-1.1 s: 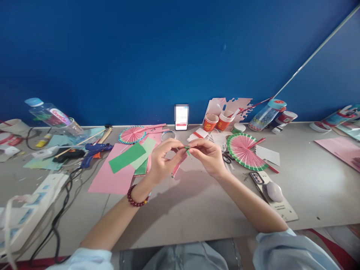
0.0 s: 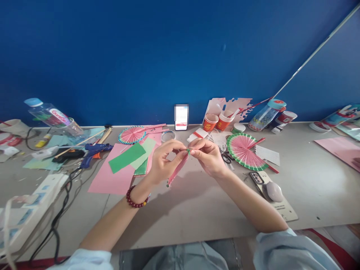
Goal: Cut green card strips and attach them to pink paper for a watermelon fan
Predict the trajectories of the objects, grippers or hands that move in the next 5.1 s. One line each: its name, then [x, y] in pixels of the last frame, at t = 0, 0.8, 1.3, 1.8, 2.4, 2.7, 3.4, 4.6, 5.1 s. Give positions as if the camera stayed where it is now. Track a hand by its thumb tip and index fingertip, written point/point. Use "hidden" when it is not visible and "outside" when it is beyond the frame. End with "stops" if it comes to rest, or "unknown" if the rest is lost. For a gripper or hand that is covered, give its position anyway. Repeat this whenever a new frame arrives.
pleated pink paper with green ends: [178, 168] [178, 167] [178, 166] [179, 166] [181, 166] [181, 168] [183, 163] [185, 164] [183, 166]
right hand: [190, 153]/[194, 153] [190, 154]/[192, 151] [190, 156]/[192, 154] [191, 156]/[194, 157] [192, 153]/[192, 151] [191, 153]/[191, 150] [191, 154]/[191, 155] [188, 151]/[186, 145] [188, 151]/[186, 145]

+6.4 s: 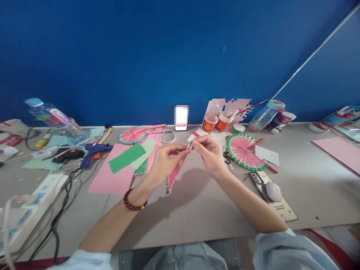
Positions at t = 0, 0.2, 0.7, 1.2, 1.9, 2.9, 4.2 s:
pleated pink paper with green ends: [177, 168] [179, 173] [177, 170] [176, 152] [171, 155] [179, 166] [184, 151]
left hand: [191, 151]/[191, 150] [190, 151]/[191, 150] [192, 154]/[191, 147] [187, 150]/[187, 149] [186, 150]/[189, 151] [192, 158]/[194, 149] [178, 154]/[179, 146]
right hand: [194, 142]/[195, 143] [193, 141]/[195, 143] [195, 140]/[197, 143] [190, 148]/[188, 139] [189, 148]/[190, 148] [193, 142]/[195, 138] [194, 149]/[193, 154]

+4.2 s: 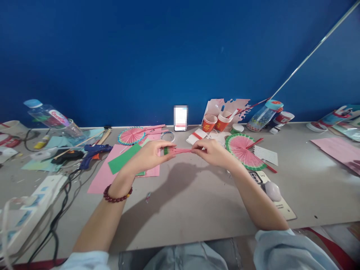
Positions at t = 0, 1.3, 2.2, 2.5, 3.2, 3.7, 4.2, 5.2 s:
pleated pink paper with green ends: [183, 151] [184, 160] [186, 164] [184, 169] [184, 173] [182, 162] [181, 161] [177, 156]
left hand: [178, 154]/[179, 146] [184, 154]/[187, 146] [188, 160]/[190, 147] [185, 153]/[184, 144] [180, 143]/[177, 139] [169, 135]/[165, 132] [177, 140]/[174, 144] [169, 135]/[167, 139]
right hand: [193, 150]/[193, 154] [188, 156]/[191, 154] [189, 156]/[191, 154] [188, 154]/[187, 152] [178, 157]/[177, 157] [177, 158]/[172, 159] [177, 157]/[172, 158] [178, 159]/[168, 158]

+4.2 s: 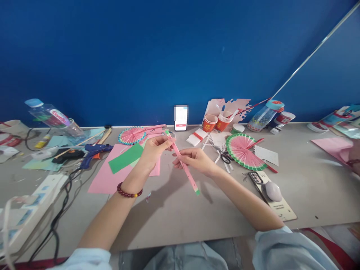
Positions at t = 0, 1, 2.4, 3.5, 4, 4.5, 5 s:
pleated pink paper with green ends: [182, 161] [178, 156] [170, 149] [165, 146] [176, 158] [184, 174] [185, 173]
left hand: [177, 140]/[174, 144] [170, 135]/[167, 139] [161, 131]/[160, 133] [153, 129]/[149, 129] [159, 151]/[157, 150] [163, 176]/[167, 177] [162, 174]/[167, 176]
right hand: [178, 157]/[172, 158] [178, 159]/[168, 157] [175, 158]/[166, 158] [175, 159]/[174, 160] [194, 165]/[193, 166] [206, 171]/[203, 172] [206, 169]/[202, 171]

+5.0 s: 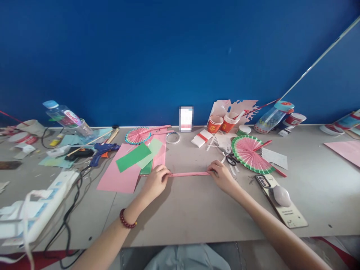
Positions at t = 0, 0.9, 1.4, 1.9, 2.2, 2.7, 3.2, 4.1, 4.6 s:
left hand: [167, 174]/[172, 176] [172, 186]/[179, 175] [177, 190]/[180, 175] [186, 192]/[187, 174] [187, 192]/[187, 177] [181, 180]/[187, 177] [181, 179]/[185, 180] [171, 164]/[170, 159] [166, 163]/[168, 161]
right hand: [211, 170]/[207, 173] [211, 181]/[202, 171] [208, 185]/[201, 174] [203, 185]/[196, 173] [203, 186]/[196, 175] [199, 177]/[198, 177] [190, 179]/[192, 180] [193, 169]/[191, 172] [191, 173]/[188, 176]

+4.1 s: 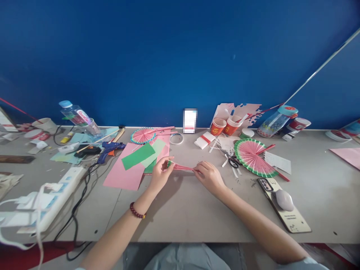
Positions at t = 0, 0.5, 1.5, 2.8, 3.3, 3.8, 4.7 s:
pleated pink paper with green ends: [192, 170] [191, 174] [194, 166] [194, 158] [185, 137] [186, 138] [186, 140]
left hand: [174, 164]/[174, 159] [170, 162]/[171, 161] [174, 163]/[171, 155] [173, 169]/[175, 159] [175, 172]/[179, 165] [176, 174]/[181, 168] [144, 175]/[141, 167]
right hand: [196, 170]/[194, 172] [194, 173]/[191, 176] [198, 168]/[196, 171] [197, 160]/[195, 161] [187, 139]/[186, 140] [189, 139]/[187, 140] [158, 163]/[154, 161]

